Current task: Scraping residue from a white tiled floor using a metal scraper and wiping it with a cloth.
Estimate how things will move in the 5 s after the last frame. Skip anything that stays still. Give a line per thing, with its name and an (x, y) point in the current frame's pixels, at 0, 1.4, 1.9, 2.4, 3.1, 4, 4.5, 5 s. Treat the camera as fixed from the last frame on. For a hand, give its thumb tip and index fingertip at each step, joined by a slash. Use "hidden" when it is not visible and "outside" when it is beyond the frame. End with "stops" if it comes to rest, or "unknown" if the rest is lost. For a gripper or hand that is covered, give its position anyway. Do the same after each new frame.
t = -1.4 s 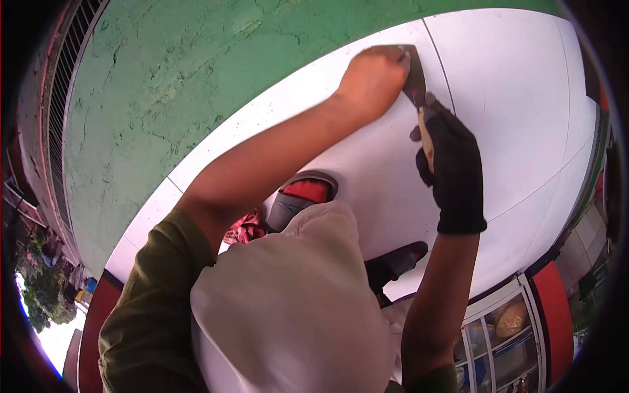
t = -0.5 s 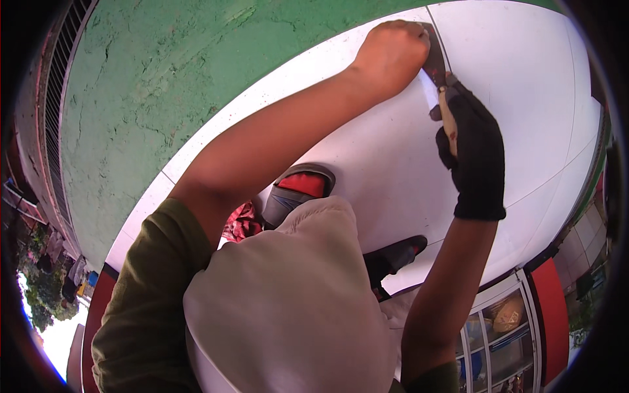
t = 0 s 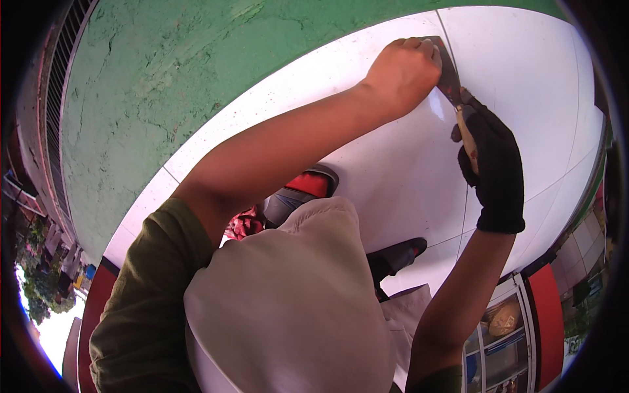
metal scraper with wooden handle: (457, 102) (458, 84) (456, 68) (462, 83) (464, 78) (447, 67) (427, 121) (379, 106)
left hand: (419, 66)/(429, 54) (418, 51)/(423, 45) (420, 41)/(423, 37) (419, 46)/(424, 42) (423, 43)/(427, 36) (410, 37)/(418, 24) (395, 91)/(405, 67) (351, 77)/(370, 48)
right hand: (472, 109)/(457, 99) (476, 87)/(459, 90) (478, 71)/(461, 76) (482, 82)/(468, 95) (482, 83)/(468, 96) (464, 70)/(451, 83) (433, 130)/(432, 116) (388, 125)/(376, 103)

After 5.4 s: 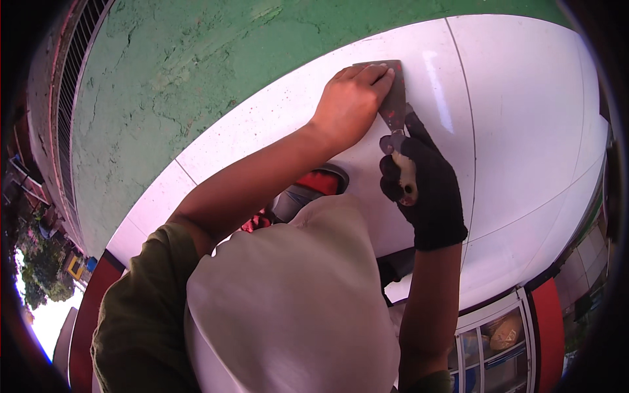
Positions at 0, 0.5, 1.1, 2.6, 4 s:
metal scraper with wooden handle: (396, 127) (405, 106) (415, 97) (369, 123) (364, 105)
left hand: (373, 95)/(393, 72) (377, 73)/(396, 51) (386, 64)/(403, 41) (342, 92)/(357, 68) (329, 79)/(342, 58)
right hand: (405, 141)/(390, 123) (421, 114)/(408, 91) (435, 106)/(420, 87) (372, 142)/(363, 129) (376, 114)/(361, 107)

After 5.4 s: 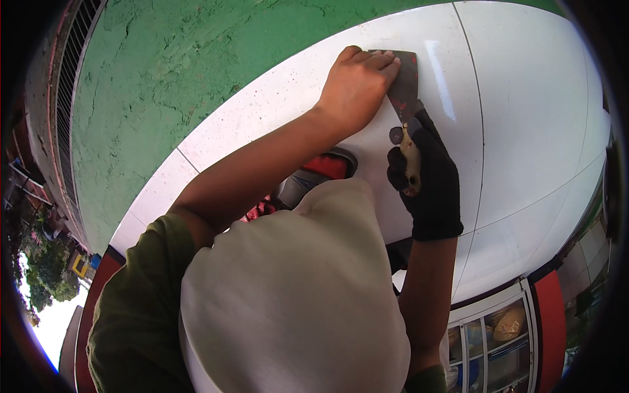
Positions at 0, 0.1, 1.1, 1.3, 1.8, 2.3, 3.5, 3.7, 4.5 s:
metal scraper with wooden handle: (406, 116) (409, 106) (399, 143) (399, 127) (403, 140) (414, 126) (410, 167) (419, 163) (424, 157)
left hand: (374, 78)/(398, 62) (379, 71)/(403, 55) (377, 101)/(397, 86) (378, 90)/(397, 73) (388, 101)/(405, 88) (399, 90)/(414, 77) (400, 131)/(416, 121) (411, 124)/(427, 115) (413, 124)/(427, 116)
right hand: (423, 124)/(406, 113) (427, 116)/(410, 103) (413, 152)/(400, 137) (411, 140)/(397, 126) (414, 152)/(398, 137) (425, 139)/(407, 125) (420, 178)/(406, 176) (429, 173)/(415, 171) (437, 167)/(423, 163)

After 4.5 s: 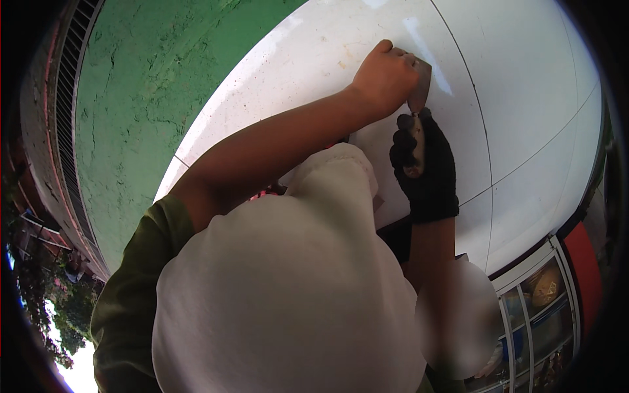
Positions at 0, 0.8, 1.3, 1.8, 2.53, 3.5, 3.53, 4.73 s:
metal scraper with wooden handle: (417, 110) (416, 132) (415, 146) (426, 138) (424, 144) (438, 120) (438, 120) (437, 95)
left hand: (398, 82)/(410, 71) (432, 114)/(426, 109) (404, 123)/(413, 109) (418, 113)/(435, 100) (417, 110)/(433, 102) (426, 95)/(441, 86) (423, 95)/(439, 86) (425, 71)/(439, 63)
right hand: (431, 114)/(415, 115) (443, 141)/(427, 140) (408, 175)/(408, 156) (408, 168)/(424, 141) (438, 159)/(434, 142) (448, 141)/(442, 125) (446, 141)/(441, 125) (448, 111)/(444, 98)

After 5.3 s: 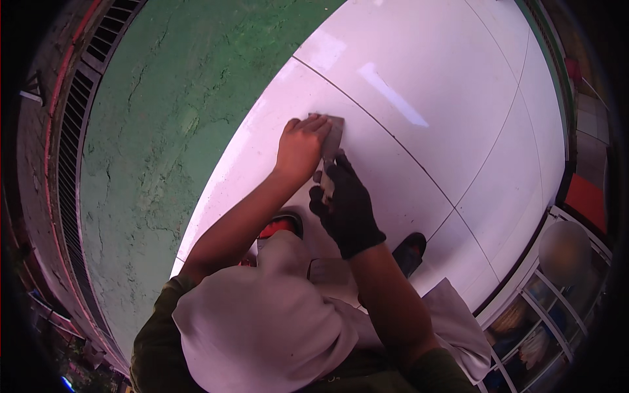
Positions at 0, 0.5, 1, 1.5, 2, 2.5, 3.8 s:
metal scraper with wooden handle: (329, 159) (333, 146) (322, 150) (305, 152) (305, 162) (306, 165) (305, 145)
red checked cloth: (246, 262) (246, 262) hidden hidden hidden hidden (442, 274)
left hand: (323, 142)/(329, 121) (331, 134)/(335, 115) (313, 132)/(323, 115) (299, 133)/(309, 113) (267, 166)/(264, 145) (274, 192)/(272, 175) (428, 223)/(428, 219)
right hand: (322, 174)/(326, 157) (336, 159)/(332, 148) (326, 163)/(325, 151) (309, 161)/(310, 146) (307, 182)/(307, 167) (303, 191)/(311, 178) (302, 168)/(301, 157)

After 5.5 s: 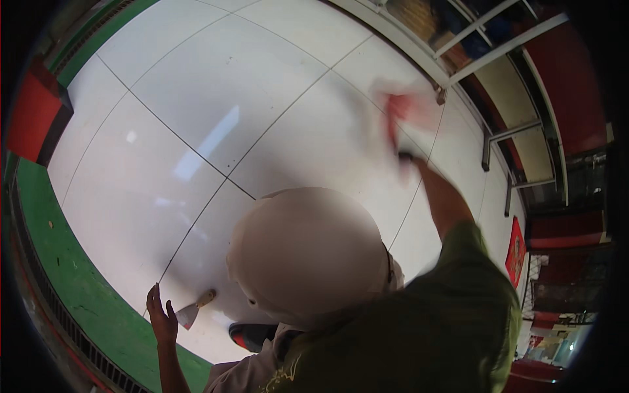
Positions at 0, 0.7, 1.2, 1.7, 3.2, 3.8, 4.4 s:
metal scraper with wooden handle: (196, 308) (196, 308) (196, 308) (196, 308) (215, 372) (235, 386) (243, 388)
red checked cloth: (403, 113) (188, 144) (171, 195) (198, 137) (184, 262) (157, 206) (176, 361)
left hand: (168, 303)/(158, 283) (167, 316)/(161, 306) (191, 319)/(181, 308) (228, 306)/(205, 293) (223, 369)/(217, 369) (240, 386)/(237, 388) (248, 388)/(246, 390)
right hand: (379, 159)/(380, 154) (209, 145)/(207, 128) (194, 172)/(188, 176) (221, 78)/(200, 90) (187, 279)/(184, 265) (154, 205)/(157, 194) (168, 348)/(165, 349)

